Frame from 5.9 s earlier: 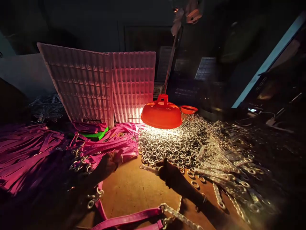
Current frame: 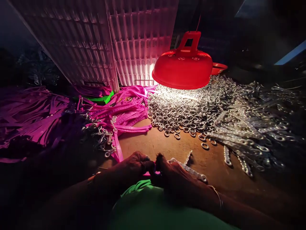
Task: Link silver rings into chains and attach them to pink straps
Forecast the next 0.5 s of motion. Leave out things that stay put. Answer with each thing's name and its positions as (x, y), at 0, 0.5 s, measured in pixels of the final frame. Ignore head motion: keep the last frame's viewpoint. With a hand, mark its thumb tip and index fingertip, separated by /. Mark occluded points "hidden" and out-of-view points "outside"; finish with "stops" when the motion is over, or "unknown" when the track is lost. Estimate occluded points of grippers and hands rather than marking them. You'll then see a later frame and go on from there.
pink strap: (134, 171) (128, 168)
left hand: (158, 162)/(149, 172) (157, 170)/(154, 185)
right hand: (158, 176)/(153, 165) (156, 181)/(159, 178)

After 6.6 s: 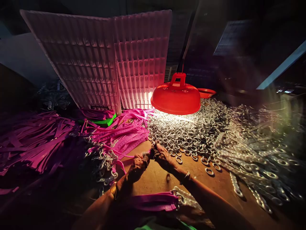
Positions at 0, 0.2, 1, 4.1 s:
pink strap: (130, 160) (136, 177) (149, 200) hidden
right hand: (152, 150)/(155, 153) (150, 149)/(151, 152) (161, 209)/(153, 191) (159, 173)/(159, 175)

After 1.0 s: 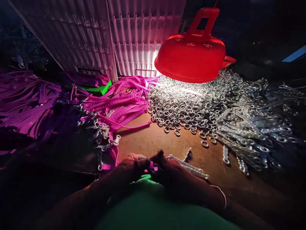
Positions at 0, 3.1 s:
right hand: (157, 174)/(150, 159) (156, 143)/(156, 145)

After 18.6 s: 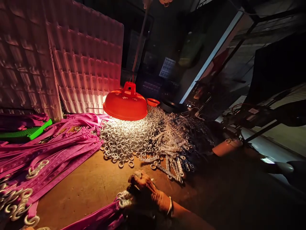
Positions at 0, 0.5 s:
right hand: (132, 190)/(134, 185) (156, 138)/(156, 139)

